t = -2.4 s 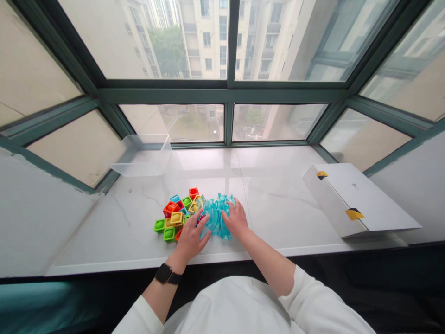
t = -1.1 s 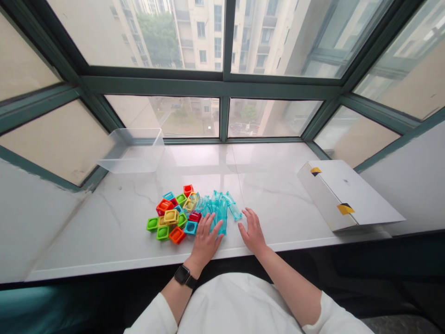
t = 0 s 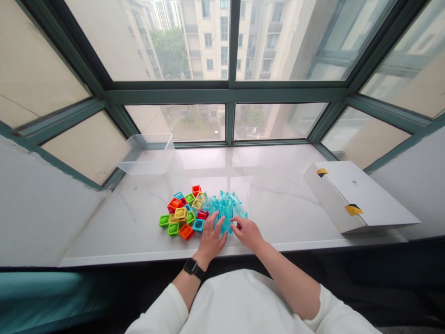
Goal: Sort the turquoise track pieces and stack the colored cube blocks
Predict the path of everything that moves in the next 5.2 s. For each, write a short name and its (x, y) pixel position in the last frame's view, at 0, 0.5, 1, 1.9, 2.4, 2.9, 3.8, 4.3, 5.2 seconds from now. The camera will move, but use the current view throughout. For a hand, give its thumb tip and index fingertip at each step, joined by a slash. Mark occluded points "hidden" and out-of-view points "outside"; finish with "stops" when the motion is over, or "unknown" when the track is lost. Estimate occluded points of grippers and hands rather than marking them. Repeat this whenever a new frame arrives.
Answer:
straight turquoise track piece: hidden (229, 210) (234, 209) (249, 211) (250, 222) (248, 204) (271, 196) stops
left hand: (225, 231)/(225, 217) (225, 230)/(226, 217) (224, 230)/(225, 217) (244, 229)/(245, 231) (243, 232)/(243, 235) (247, 222)/(249, 217) (249, 236)/(253, 238) stops
right hand: (232, 225)/(230, 223) (231, 223)/(230, 226) (239, 215)/(241, 220) (248, 216)/(250, 226) (258, 205)/(256, 225) (251, 226)/(247, 221) (277, 207)/(272, 205) (275, 206)/(270, 204) (274, 207)/(269, 204)

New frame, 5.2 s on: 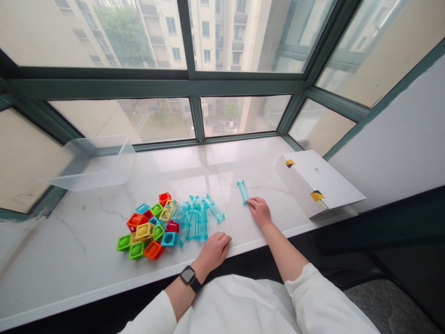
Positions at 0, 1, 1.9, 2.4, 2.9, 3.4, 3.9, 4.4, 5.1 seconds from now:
wavy turquoise track piece: (204, 221) (204, 221) (204, 219) (211, 216) (215, 210) (224, 216) (226, 220) (229, 222) (227, 208)
left hand: (227, 242)/(232, 244) (233, 247)/(229, 251) (230, 250)/(232, 249) (231, 249)/(229, 252) (231, 248)/(228, 252) (225, 238)/(223, 233) (222, 235)/(222, 241) (224, 233)/(222, 242) (222, 224)/(225, 235)
right hand: (250, 204)/(245, 202) (223, 222)/(220, 223) (207, 228)/(209, 231) (211, 222)/(213, 224) (217, 217)/(216, 218) (225, 226)/(229, 227) (225, 219)/(230, 229) (235, 207)/(232, 223) (228, 224)/(227, 221)

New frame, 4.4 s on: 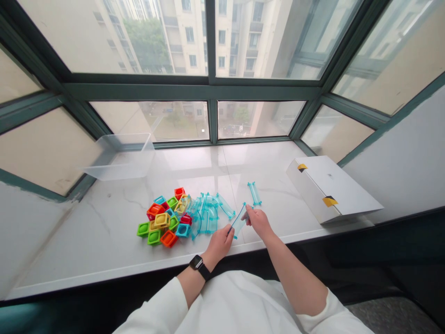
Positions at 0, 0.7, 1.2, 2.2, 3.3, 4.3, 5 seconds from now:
wavy turquoise track piece: (240, 219) (239, 205) (240, 205) (278, 192) (267, 192) stops
left hand: (234, 230)/(232, 238) (234, 219)/(236, 231) (247, 219)/(247, 225) (257, 228)/(262, 219) (254, 229)/(261, 228) stops
right hand: (246, 205)/(242, 221) (239, 220)/(238, 218) (246, 225)/(245, 216) (275, 206)/(278, 201) (268, 204)/(273, 196) stops

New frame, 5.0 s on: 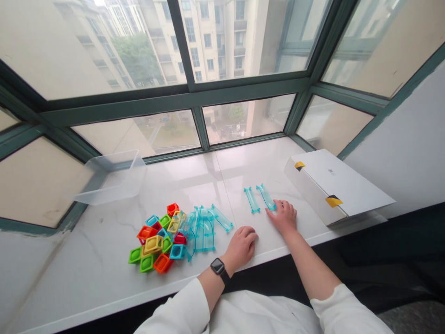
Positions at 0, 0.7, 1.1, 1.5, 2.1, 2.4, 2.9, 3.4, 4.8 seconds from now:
curved turquoise track piece: (191, 244) (191, 244) (191, 244) (191, 247) (201, 243) (214, 245) (220, 250) (208, 250) (240, 203)
left hand: (253, 244)/(261, 238) (186, 252)/(189, 244) (186, 250)/(186, 241) (186, 256)/(186, 244) (196, 253)/(199, 246) (206, 254)/(209, 250) (218, 258)/(214, 261) (204, 243)/(208, 256) (238, 243)/(242, 246)
right hand: (270, 207)/(274, 201) (241, 224)/(238, 223) (197, 247)/(200, 246) (199, 242)/(200, 251) (206, 243)/(211, 251) (215, 239)/(219, 245) (220, 231)/(229, 250) (216, 266)/(211, 248) (245, 215)/(242, 215)

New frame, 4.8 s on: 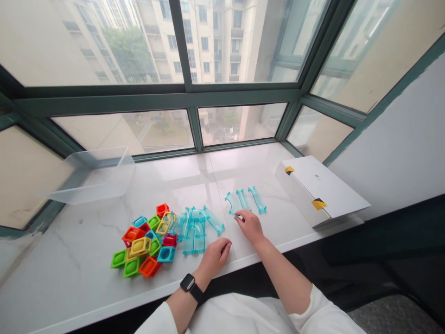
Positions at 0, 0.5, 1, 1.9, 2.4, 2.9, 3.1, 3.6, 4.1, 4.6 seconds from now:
left hand: (229, 244)/(233, 247) (229, 244)/(233, 248) (229, 244)/(233, 247) (229, 244)/(233, 247) (228, 245)/(233, 247) (229, 245)/(232, 248) (229, 246)/(233, 248) (230, 252)/(222, 262) (221, 257)/(214, 268) (222, 256)/(216, 268)
right hand: (237, 217)/(234, 216) (235, 217)/(232, 215) (234, 216)/(231, 213) (234, 217)/(231, 214) (234, 217)/(231, 214) (236, 218)/(233, 213) (238, 224)/(234, 217) (232, 234)/(229, 229) (218, 231)/(218, 220) (224, 236)/(225, 223)

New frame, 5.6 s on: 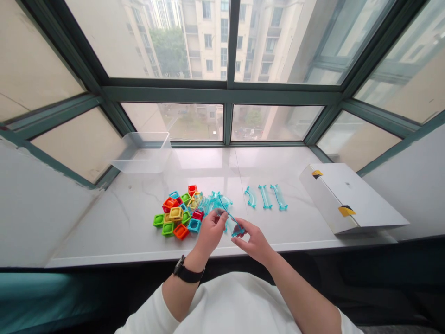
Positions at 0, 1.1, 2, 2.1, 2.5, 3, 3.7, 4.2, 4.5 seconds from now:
wavy turquoise track piece: (232, 223) (232, 221) (261, 212) (269, 208) (290, 197) (280, 192) stops
left hand: (228, 213)/(227, 217) (220, 206)/(228, 223) (261, 225)/(258, 213) (260, 228)/(260, 217) (253, 226)/(257, 227) stops
right hand: (233, 237)/(232, 220) (239, 228)/(234, 231) (269, 230)/(271, 218) (274, 227)/(277, 216) (289, 210)/(294, 206) (278, 201)/(283, 199) (278, 203)/(283, 198) (279, 204)/(286, 198) (277, 215)/(279, 207)

